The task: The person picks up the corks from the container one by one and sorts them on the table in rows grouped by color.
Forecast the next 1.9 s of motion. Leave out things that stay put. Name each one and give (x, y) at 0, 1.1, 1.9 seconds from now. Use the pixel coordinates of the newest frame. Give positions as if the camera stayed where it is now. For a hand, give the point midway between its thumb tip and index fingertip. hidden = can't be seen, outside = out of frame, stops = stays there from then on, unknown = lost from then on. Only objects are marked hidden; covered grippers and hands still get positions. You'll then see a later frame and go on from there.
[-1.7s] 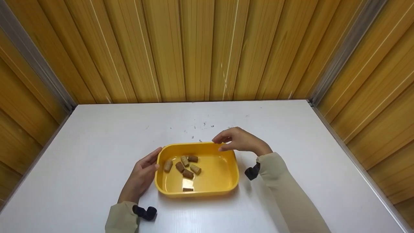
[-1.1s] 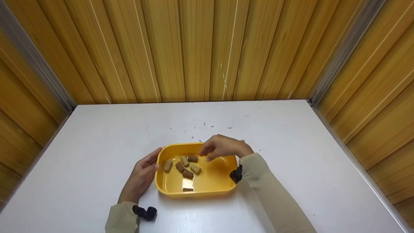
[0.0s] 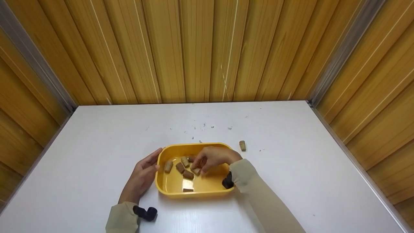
light tan cork: (195, 170) (197, 169) (198, 162)
right hand: (201, 174) (200, 172) (202, 165)

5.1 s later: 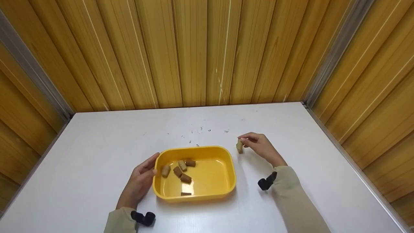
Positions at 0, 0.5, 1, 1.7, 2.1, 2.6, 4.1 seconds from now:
light tan cork: (239, 145) (247, 146) stops
right hand: (243, 141) (249, 143) (250, 146) (249, 145) (249, 146) (250, 146) (238, 137)

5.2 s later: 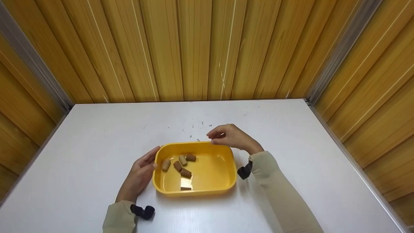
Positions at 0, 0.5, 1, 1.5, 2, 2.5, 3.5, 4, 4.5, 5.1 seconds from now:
light tan cork: (182, 160) (182, 160) (182, 160) (182, 160) (183, 161) (184, 163) (186, 165) (186, 166) (187, 164) (191, 160)
right hand: (213, 142) (200, 150) (192, 157) (188, 161) (188, 164) (188, 166) (189, 169) (189, 169) (190, 167) (194, 162)

